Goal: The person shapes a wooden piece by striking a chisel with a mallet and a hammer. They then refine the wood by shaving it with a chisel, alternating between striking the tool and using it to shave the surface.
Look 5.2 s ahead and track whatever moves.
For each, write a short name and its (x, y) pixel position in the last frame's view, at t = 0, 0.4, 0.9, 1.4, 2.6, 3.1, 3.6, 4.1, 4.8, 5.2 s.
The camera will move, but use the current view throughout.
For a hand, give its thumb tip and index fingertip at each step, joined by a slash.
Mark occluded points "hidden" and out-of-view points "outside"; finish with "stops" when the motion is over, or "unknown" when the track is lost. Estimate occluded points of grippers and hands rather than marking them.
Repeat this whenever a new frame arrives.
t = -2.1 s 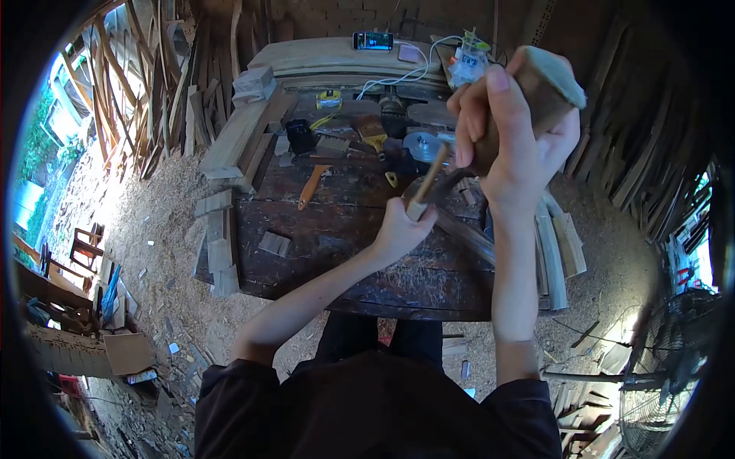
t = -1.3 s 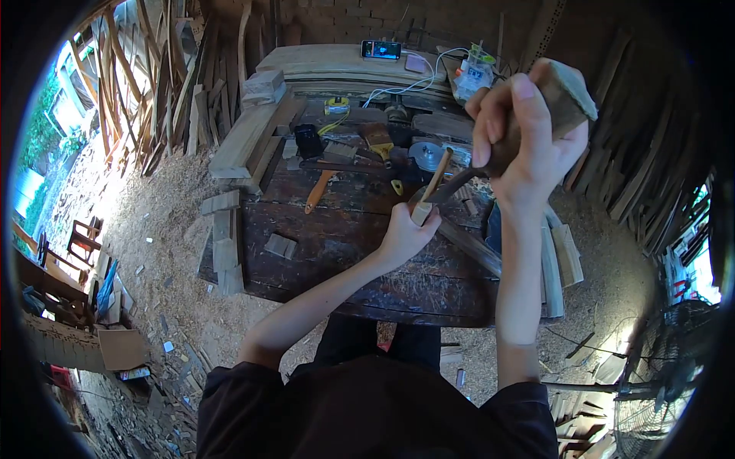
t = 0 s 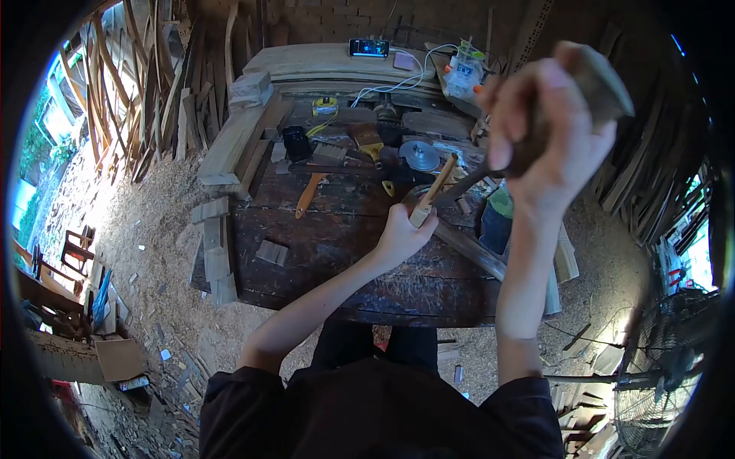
chisel with thick wooden handle: (519, 158) (483, 152) (522, 154) (474, 149) (450, 131) (465, 144) (472, 153) (463, 148) stops
claw hammer: (466, 246) (466, 246) (466, 246) (466, 246) (459, 241) (664, 96) (637, 99) (689, 128) (701, 134) (693, 134)
left hand: (433, 217)/(436, 205) (433, 216)/(438, 204) (433, 216)/(436, 204) (418, 190)/(437, 212) (431, 152)/(447, 169) (445, 161)/(454, 181) (450, 167)/(461, 188) (446, 160)/(462, 180) (441, 150)/(453, 176) (444, 157)/(456, 177)
right hand: (547, 68)/(530, 59) (501, 71)/(496, 71) (527, 65)/(510, 59) (481, 74)/(491, 63) (438, 242)/(454, 229) (633, 101)/(646, 90) (638, 124)/(662, 75) (658, 123)/(676, 85) unknown

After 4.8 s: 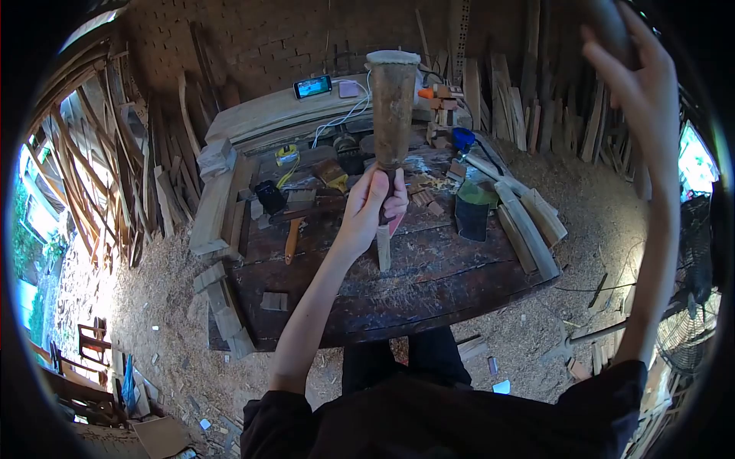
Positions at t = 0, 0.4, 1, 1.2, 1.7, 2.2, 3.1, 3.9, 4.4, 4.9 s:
chisel with thick wooden handle: (390, 158) (394, 160) (397, 163) (401, 163) (321, 145) (311, 155) (522, 261) (454, 286) (388, 270) (390, 268)
claw hammer: (620, 46) (612, 51) (587, 54) (562, 66) (516, 205) (448, 263) stops
slim tapered wooden piece: (382, 236) (385, 236) (387, 238) (389, 240) (358, 233) (346, 245) (427, 314) (362, 304) stops
left hand: (379, 170)/(400, 188) (383, 175)/(402, 188) (386, 175)/(402, 195) (388, 175)/(406, 193) (316, 165)/(344, 174) (308, 165)/(328, 183) (422, 330)/(407, 319) (371, 307)/(359, 295) (366, 306)/(355, 295) (365, 306)/(355, 295)
right hand: (577, 57)/(587, 11) (565, 58)/(573, 9) (573, 72)/(578, 37) (554, 87)/(559, 44) (501, 220)/(509, 202) (435, 270)/(439, 250) (575, 203)/(576, 227) (511, 248)/(507, 270) (407, 224)/(414, 234) (410, 219)/(415, 227)

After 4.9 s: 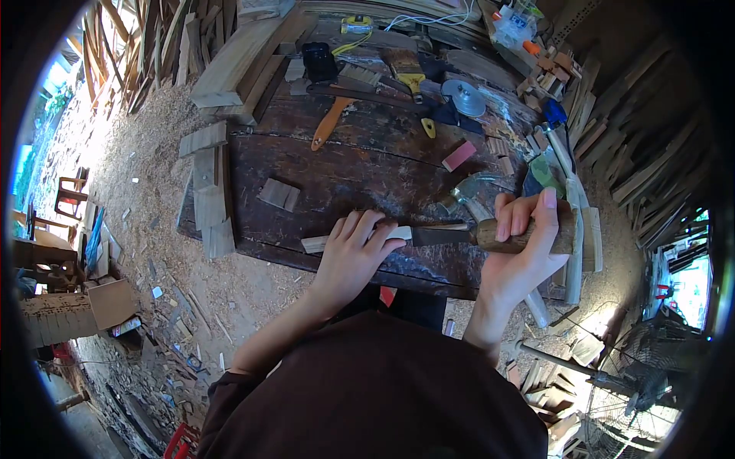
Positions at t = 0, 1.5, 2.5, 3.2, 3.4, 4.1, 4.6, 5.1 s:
chisel with thick wooden handle: (485, 235) (382, 217) (390, 183) (400, 183) (400, 188) (401, 186) (364, 180) (408, 279)
claw hammer: (487, 225) (510, 226) (596, 226) (604, 282) (662, 266) (625, 277) (522, 261) (516, 267)
slim tapered wooden piece: (387, 234) (391, 216) stops
left hand: (399, 246)/(392, 227) (399, 233)/(404, 226) (400, 227)/(403, 222) (407, 231)/(411, 224) (405, 233)/(408, 224) (408, 231)/(413, 223) (393, 222)/(385, 223) (402, 244)/(417, 232)
right hand: (547, 192)/(543, 204) (502, 218)/(524, 205) (603, 256)/(660, 232) (646, 285)/(660, 259) (657, 284)/(709, 291) (612, 293)/(660, 269) (505, 240)/(518, 218) (499, 248)/(515, 225)

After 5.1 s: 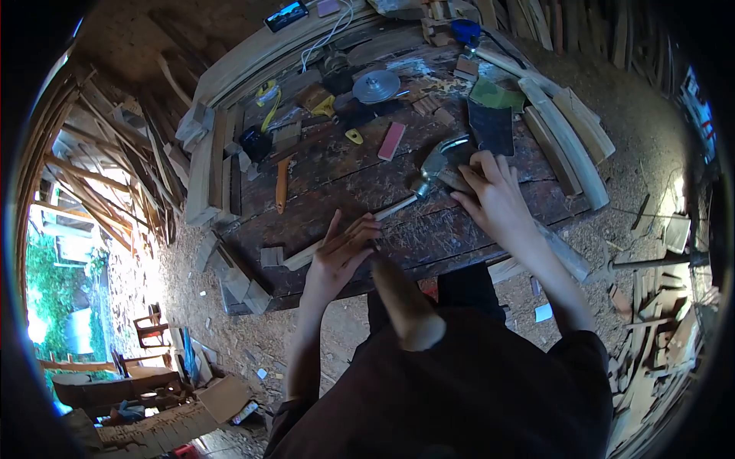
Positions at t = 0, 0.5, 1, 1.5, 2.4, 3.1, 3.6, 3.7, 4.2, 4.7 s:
chisel with thick wooden handle: (388, 275) (366, 265) (305, 238) (300, 249) (316, 207) (326, 198) (297, 210) (295, 213) (374, 184) (354, 244)
claw hammer: (496, 209) (474, 210) stops
slim tapered wooden piece: (351, 231) (338, 235) (326, 217) (337, 225) (336, 224) (335, 224) (339, 221) (338, 222) stops
left hand: (368, 249)/(372, 233) (365, 254)/(353, 217) (337, 226)/(318, 210) (342, 233)/(332, 219) (340, 233)/(334, 221) (340, 232)/(334, 218) (350, 228)/(339, 209) (355, 226)/(339, 205) (363, 217)/(344, 201) (361, 220)/(348, 200)
right hand: (463, 202)/(464, 170) (356, 319)/(362, 318) (311, 214)/(327, 229) (318, 220)/(340, 238) (318, 124)/(359, 159) (334, 111)/(363, 147) (281, 138)/(317, 166) (277, 144)/(313, 171) (318, 133)/(300, 148) (369, 285)/(342, 233)

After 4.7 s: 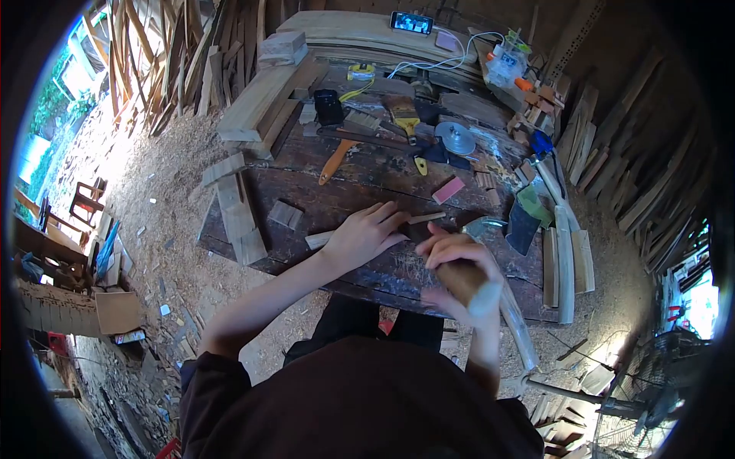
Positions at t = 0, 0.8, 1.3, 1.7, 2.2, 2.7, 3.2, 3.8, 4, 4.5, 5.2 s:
chisel with thick wooden handle: (446, 262) (510, 284) (506, 253) (519, 260) (508, 251) (481, 219) (478, 216) (463, 210) (463, 214) (453, 205) (457, 215)
claw hammer: (503, 289) (503, 289) (503, 289) (503, 289) (503, 289) (503, 289) (503, 289) (503, 289) (503, 289) (503, 289) (516, 270)
slim tapered wooden piece: (377, 228) (458, 270) (443, 284) (445, 255) (398, 247) (399, 257) stops
left hand: (403, 238)/(404, 216) (453, 287)/(449, 264) (441, 308)/(442, 277) (422, 284)/(421, 255) (389, 256)/(394, 238) (387, 265)/(396, 245) (386, 264)/(395, 244) (438, 253)/(443, 231) (439, 254)/(447, 237) (437, 253)/(446, 243) (433, 260)/(444, 251)
right hand: (429, 299)/(448, 249) (496, 271)/(506, 235) (472, 237)/(488, 224) (529, 217)/(528, 216) (562, 216)/(559, 222) (508, 170)/(507, 176) (500, 167)/(498, 169) (481, 152)/(481, 167) (479, 152)/(478, 166) (502, 221)/(518, 212) (502, 271)/(522, 261)

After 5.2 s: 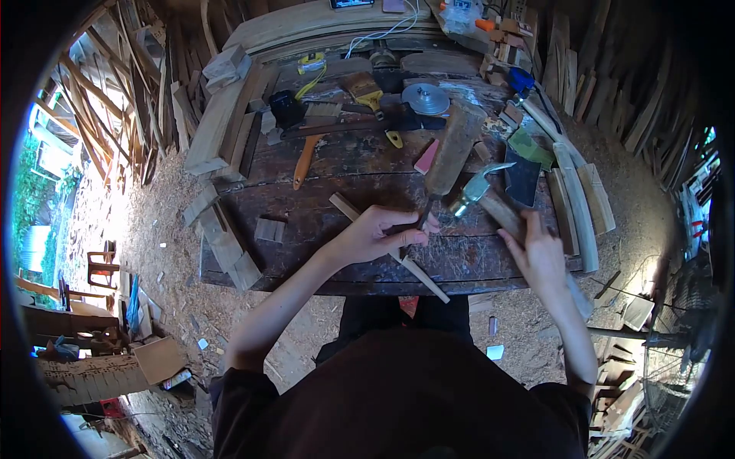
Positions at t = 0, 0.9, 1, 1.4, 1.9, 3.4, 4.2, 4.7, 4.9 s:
chisel with thick wooden handle: (439, 184) (445, 201) (445, 203) (395, 132) (375, 130) (363, 167) (373, 176) stops
claw hammer: (520, 229) (588, 158) (591, 167) (539, 233) (518, 251) (517, 251) (518, 240) (519, 103) (557, 48)
slim tapered wooden piece: (390, 249) (387, 257) (385, 259) (383, 223) (383, 223) (372, 240) (366, 245) stops
left hand: (423, 240)/(435, 227) (419, 255)/(429, 243) (419, 254)/(430, 242) (404, 185)/(411, 169) (393, 177)/(403, 163) (383, 217)/(387, 202) (384, 228)/(392, 213) stops
right hand: (507, 231)/(527, 216) (571, 164)/(589, 121) (572, 174)/(589, 129) (525, 239)/(535, 205) (480, 262)/(485, 227) (418, 254)/(406, 235) (482, 226)/(500, 209) (486, 78)/(472, 37) (489, 24)/outside

